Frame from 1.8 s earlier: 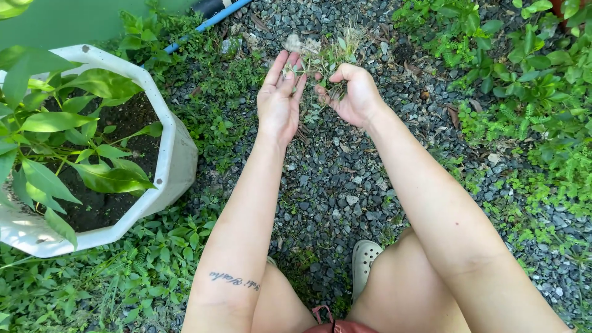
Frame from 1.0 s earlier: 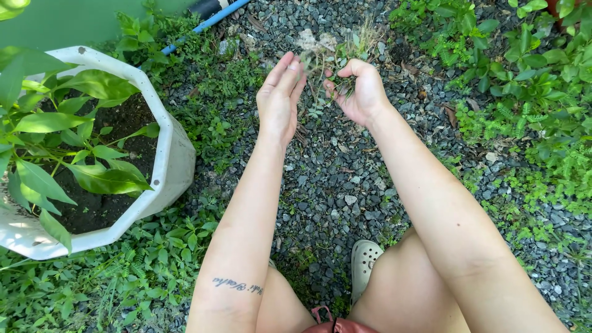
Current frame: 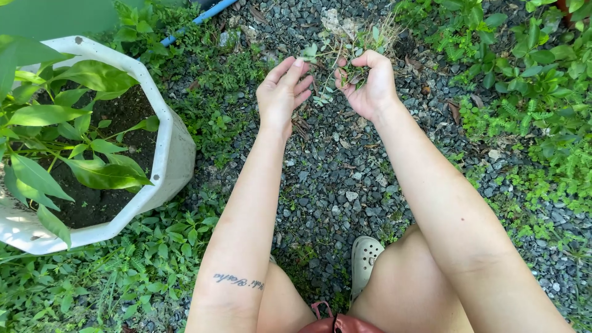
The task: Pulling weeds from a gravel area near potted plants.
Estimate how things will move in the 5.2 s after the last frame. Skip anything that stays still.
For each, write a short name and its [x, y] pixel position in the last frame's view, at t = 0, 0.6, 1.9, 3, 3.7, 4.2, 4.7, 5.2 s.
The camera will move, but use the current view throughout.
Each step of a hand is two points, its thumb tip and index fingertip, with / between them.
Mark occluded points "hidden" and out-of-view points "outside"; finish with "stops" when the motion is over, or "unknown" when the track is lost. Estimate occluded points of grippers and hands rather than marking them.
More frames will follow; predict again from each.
bundle of weeds with roots: [348, 54] [311, 72] [264, 90] [262, 88] [263, 88] [286, 94] [301, 109] [296, 96]
left hand: [296, 63]/[295, 58] [281, 55]/[311, 57] [258, 79]/[275, 78] [259, 61]/[270, 77] [264, 65]/[267, 63] [306, 84]/[304, 95] [319, 107]/[319, 113] [312, 84]/[304, 111]
right hand: [357, 58]/[347, 53] [316, 81]/[307, 82] [288, 106]/[283, 96] [289, 94]/[281, 106] [295, 93]/[291, 90] [306, 75]/[302, 86] [324, 91]/[321, 93] [333, 98]/[331, 100]

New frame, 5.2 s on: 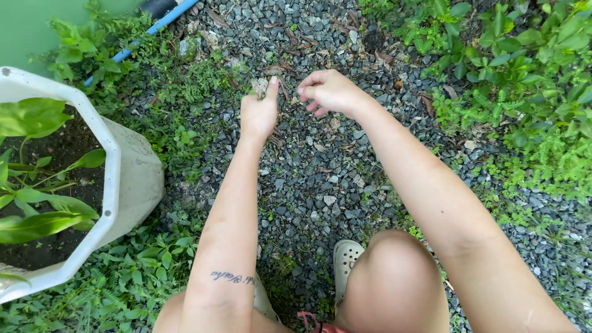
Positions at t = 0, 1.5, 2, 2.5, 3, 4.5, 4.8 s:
bundle of weeds with roots: [262, 93] [264, 126] [264, 126] [262, 126] [263, 126] [260, 128] [257, 116]
left hand: [276, 79]/[273, 106] [271, 128]/[261, 115] [271, 136]/[261, 119] [269, 137]/[258, 120] [269, 138]/[262, 120] [266, 138]/[257, 126] [263, 116]/[260, 112]
right hand: [300, 90]/[299, 92] [284, 121]/[286, 111] [285, 120]/[286, 117] [289, 112]/[287, 113] [279, 118]/[274, 111] [290, 100]/[289, 98] [295, 102]/[295, 100]

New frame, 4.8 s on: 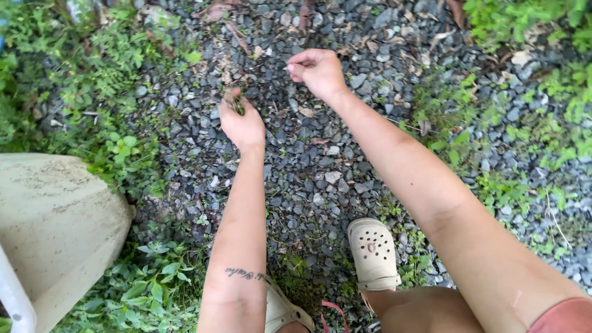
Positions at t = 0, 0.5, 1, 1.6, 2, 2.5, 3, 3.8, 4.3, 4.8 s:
bundle of weeds with roots: [234, 100] [306, 76] [342, 85] [327, 98] [326, 103] [324, 106] [324, 107] [322, 109] stops
feathery weed clump: hidden hidden [395, 87] [395, 87] [396, 87] [392, 92] [398, 89] [425, 60] [391, 103] [406, 96]
left hand: [245, 99]/[239, 92] [316, 66]/[318, 65] [349, 70]/[355, 69] [336, 91]/[340, 89] [336, 96]/[339, 94] [335, 99]/[338, 97] [335, 100]/[339, 98] [334, 102]/[337, 100] stops
right hand: [290, 66]/[289, 63] [332, 73]/[320, 68] [364, 75]/[371, 62] [381, 116]/[404, 64] [391, 98]/[389, 86] [393, 100]/[380, 87] [395, 99]/[384, 87] [408, 59]/[405, 58] [380, 120]/[390, 98] [400, 104]/[403, 89]

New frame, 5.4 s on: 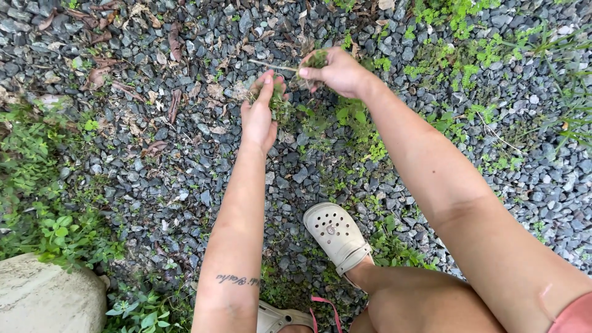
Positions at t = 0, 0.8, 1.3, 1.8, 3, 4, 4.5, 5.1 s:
bundle of weeds with roots: [270, 98] [279, 73] [300, 76] [303, 81] [283, 100] stops
feathery weed clump: [315, 63] [296, 67] hidden hidden hidden hidden hidden hidden
leafy weed clump: [350, 112] [350, 112] [350, 112] [350, 112] [343, 76] [329, 91] [337, 85] [343, 77]
left hand: [266, 79]/[272, 72] [283, 56]/[279, 45] [304, 59]/[304, 57] [294, 60]/[299, 62] [273, 82]/[276, 80] stops
right hand: [300, 71]/[300, 72] [307, 72]/[288, 43] [310, 72]/[283, 36] [308, 69]/[297, 62] [328, 93]/[325, 82] [334, 99]/[322, 93] [337, 104]/[333, 82] [341, 97]/[337, 84]

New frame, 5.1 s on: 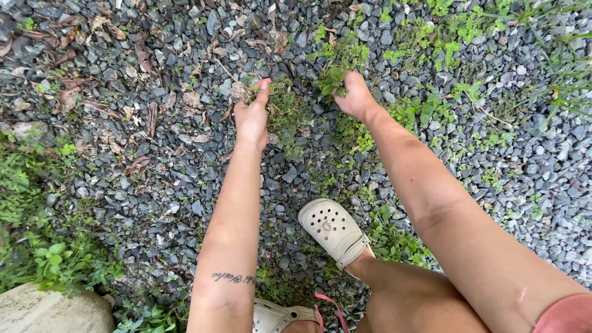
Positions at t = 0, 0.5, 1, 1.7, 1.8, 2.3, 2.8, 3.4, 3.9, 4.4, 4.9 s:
bundle of weeds with roots: [275, 104] [274, 100] [279, 94] [278, 88] [280, 84] [278, 86] [261, 88] [261, 89] [256, 89] [253, 92] [251, 91]
leafy weed clump: [335, 78] [339, 77] [343, 67] [291, 54] [289, 58] hidden hidden hidden hidden hidden hidden
small weed sprigs: hidden hidden [347, 36] [347, 36] [347, 36] [347, 36] [347, 36] [335, 53] [334, 46] [335, 50] [342, 42]
left hand: [264, 84]/[267, 82] [262, 80]/[266, 77] [270, 74]/[273, 73] [253, 48]/[280, 51] [275, 59]/[288, 67] [287, 86]/[286, 86] [260, 84]/[262, 85] [260, 84]/[260, 87] [261, 87]/[254, 87] [256, 89]/[254, 93] [256, 87]/[244, 90]
right hand: [337, 94]/[333, 80] [340, 91]/[337, 73] [356, 55]/[348, 52] [278, 79]/[268, 66] [279, 89]/[268, 68] [310, 67]/[290, 43] [342, 61]/[347, 26] [334, 71]/[337, 45] [335, 59]/[340, 40] [345, 52]/[340, 44] [350, 46]/[345, 46]

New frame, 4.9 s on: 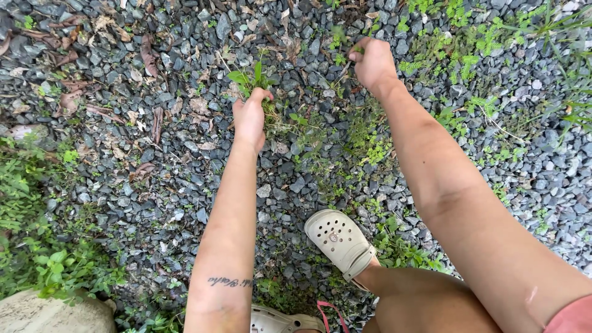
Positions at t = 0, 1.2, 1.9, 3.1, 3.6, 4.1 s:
bundle of weeds with roots: [262, 96] [259, 95] [258, 94] [249, 95] [247, 99] [243, 98]
small weed sprigs: [355, 52] [354, 64] [340, 53] [328, 17] [305, 25] [296, 16]
left hand: [267, 93]/[255, 95] [261, 92]/[259, 95] [265, 93]/[253, 93] [253, 91]/[244, 95] [249, 95]/[247, 97] [247, 94]/[243, 97]
right hand: [359, 57]/[354, 56] [349, 74]/[353, 67] [332, 66]/[336, 46] [334, 28]/[324, 25] [307, 40]/[312, 20] [305, 43]/[309, 22]

